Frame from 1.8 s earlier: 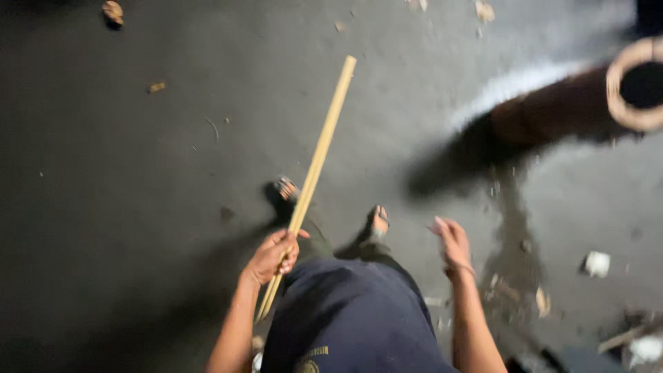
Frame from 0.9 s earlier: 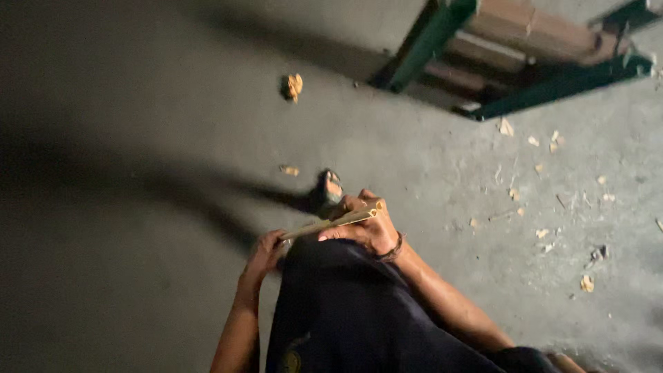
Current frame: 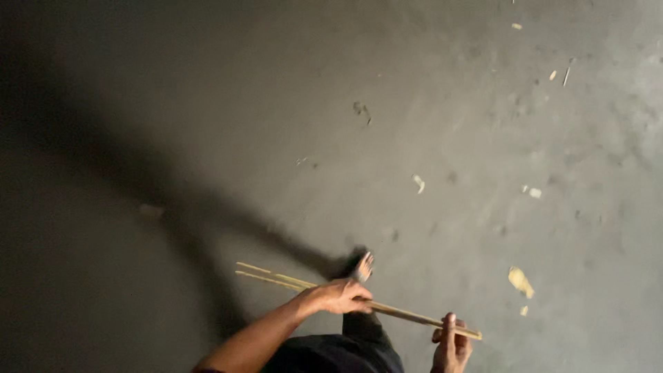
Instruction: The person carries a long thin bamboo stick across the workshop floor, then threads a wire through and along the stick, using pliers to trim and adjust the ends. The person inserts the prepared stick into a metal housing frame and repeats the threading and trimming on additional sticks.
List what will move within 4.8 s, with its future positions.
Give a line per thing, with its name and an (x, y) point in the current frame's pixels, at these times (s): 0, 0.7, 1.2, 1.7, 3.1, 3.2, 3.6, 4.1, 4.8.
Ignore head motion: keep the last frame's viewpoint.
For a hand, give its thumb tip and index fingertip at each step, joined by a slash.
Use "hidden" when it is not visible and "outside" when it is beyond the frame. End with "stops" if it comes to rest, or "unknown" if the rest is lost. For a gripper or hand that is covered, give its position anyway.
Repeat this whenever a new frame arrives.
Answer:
long thin bamboo stick: (357, 303) (410, 70) outside outside outside outside outside outside outside
long thin bamboo stick: (357, 300) (410, 69) outside outside outside outside outside outside outside
left hand: (367, 310)/(364, 305) (414, 83)/(405, 88) outside outside outside outside outside outside outside
right hand: (452, 315)/(442, 319) (490, 41)/(485, 47) outside outside outside outside outside outside outside

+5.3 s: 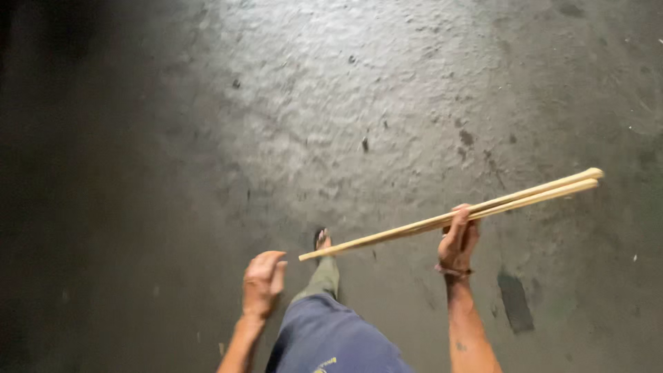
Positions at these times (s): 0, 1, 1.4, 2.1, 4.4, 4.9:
long thin bamboo stick: (445, 222) outside outside outside hidden outside
long thin bamboo stick: (445, 218) outside outside outside hidden hidden
left hand: (283, 265)/(282, 255) outside outside outside outside outside
right hand: (465, 214)/(454, 213) outside outside outside unknown

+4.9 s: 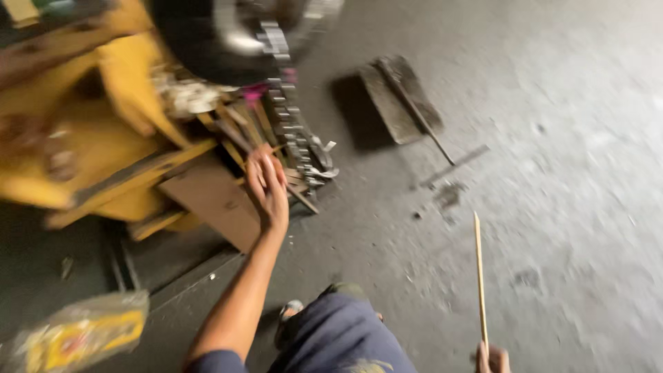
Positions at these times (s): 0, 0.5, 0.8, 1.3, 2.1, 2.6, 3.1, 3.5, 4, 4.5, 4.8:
long thin bamboo stick: (482, 306) (537, 195) (645, 169) outside outside outside outside outside outside outside outside
left hand: (267, 150)/(274, 144) (560, 244)/(562, 241) (662, 201)/outside outside outside outside outside outside outside outside outside
right hand: (484, 308)/(481, 314) (577, 263)/(577, 272) outside outside outside outside outside outside outside outside outside

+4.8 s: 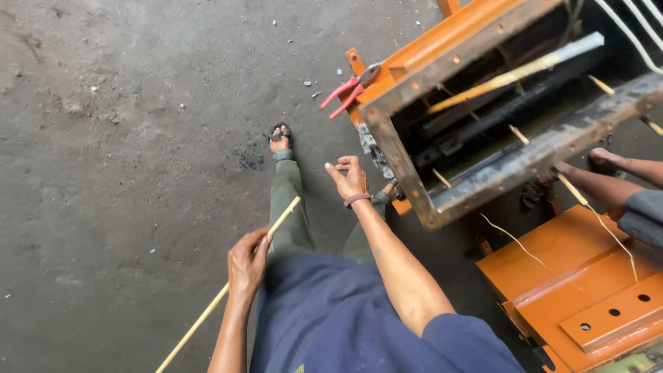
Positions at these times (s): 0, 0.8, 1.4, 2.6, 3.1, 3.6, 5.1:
long thin bamboo stick: (226, 289) (70, 227) (44, 271) (219, 297) (196, 313) (155, 348) (115, 329)
red-handled pliers: (350, 90) (124, 115) (153, 325) (319, 299) (289, 315) (244, 341) (142, 92)
left hand: (268, 239)/(266, 233) (62, 237)/(69, 229) (123, 235)/(130, 227) (314, 279)/(310, 277) (268, 309)/(293, 287) (208, 346)/(242, 337) (174, 279)/(181, 274)
right hand: (327, 165)/(344, 159) (135, 147)/(154, 152) (156, 310)/(158, 312) (313, 291)/(315, 279) (269, 341)/(274, 332) (229, 361)/(236, 351) (165, 97)/(204, 95)

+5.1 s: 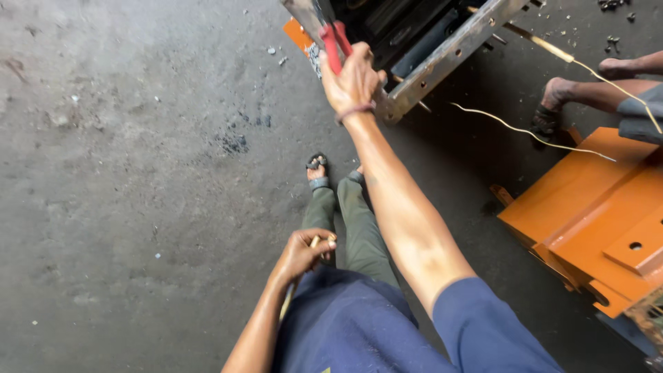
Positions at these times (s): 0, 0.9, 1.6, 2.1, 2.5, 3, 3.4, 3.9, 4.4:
long thin bamboo stick: (289, 295) (392, 210) (431, 278) (441, 303) (454, 296) (455, 302) (449, 303) (461, 298) (460, 295)
red-handled pliers: (331, 39) (306, 43) (306, 43) (306, 43) hidden hidden hidden hidden hidden
short bamboo tube piece: hidden (440, 226) (567, 187) (589, 219) (576, 213) (584, 215) (564, 219) (560, 215) (561, 204)
thin wavy cream wire: (530, 134) (530, 134) (403, 148) (406, 156) (414, 150) (417, 149) (414, 149) (424, 146) (423, 142)
left hand: (333, 243)/(335, 239) (403, 208)/(413, 196) (492, 181)/(500, 183) (504, 190)/(511, 201) (520, 180)/(527, 191) (523, 182)/(528, 194) (518, 183)/(522, 194) (528, 181)/(533, 191) (518, 172)/(521, 179)
right hand: (324, 58)/(354, 52) (435, 231)/(432, 239) (531, 186)/(547, 198) (591, 219)/(570, 219) (596, 205)/(577, 208) (581, 208)/(567, 205) (559, 214)/(552, 209) (563, 212)/(554, 208) (555, 198)/(555, 200)

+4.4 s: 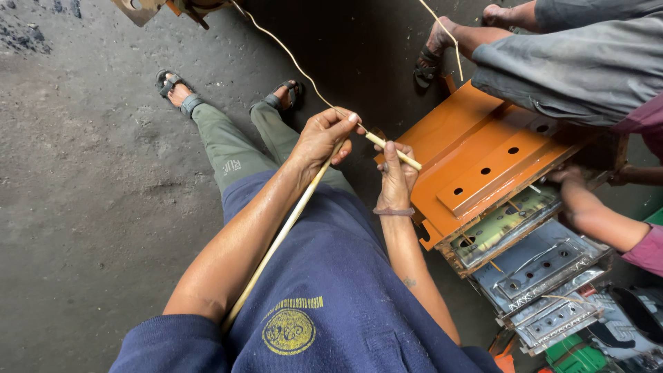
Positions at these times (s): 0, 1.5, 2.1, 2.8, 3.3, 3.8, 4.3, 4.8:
long thin bamboo stick: (280, 240) (263, 214) (263, 202) (254, 219) (231, 228) (240, 233) (268, 226) (256, 227)
short bamboo tube piece: (394, 151) (376, 113) (346, 131) (315, 115) (285, 118) (301, 122) (310, 106) (313, 107)
thin wavy cream wire: (298, 69) (287, 47) (278, 36) (267, 40) (242, 43) (262, 56) (296, 39) (289, 46)
left hand: (352, 113)/(357, 121) (320, 77)/(328, 90) (310, 74)/(319, 99) (293, 75)/(302, 106) (267, 85)/(286, 97) (285, 104)/(302, 109) (306, 89)/(314, 98) (302, 91)/(317, 96)
right hand: (388, 144)/(391, 147) (373, 116)/(390, 122) (345, 131)/(357, 144) (319, 116)/(327, 138) (291, 114)/(279, 122) (324, 144)/(322, 163) (342, 161)/(345, 169) (335, 137)/(322, 151)

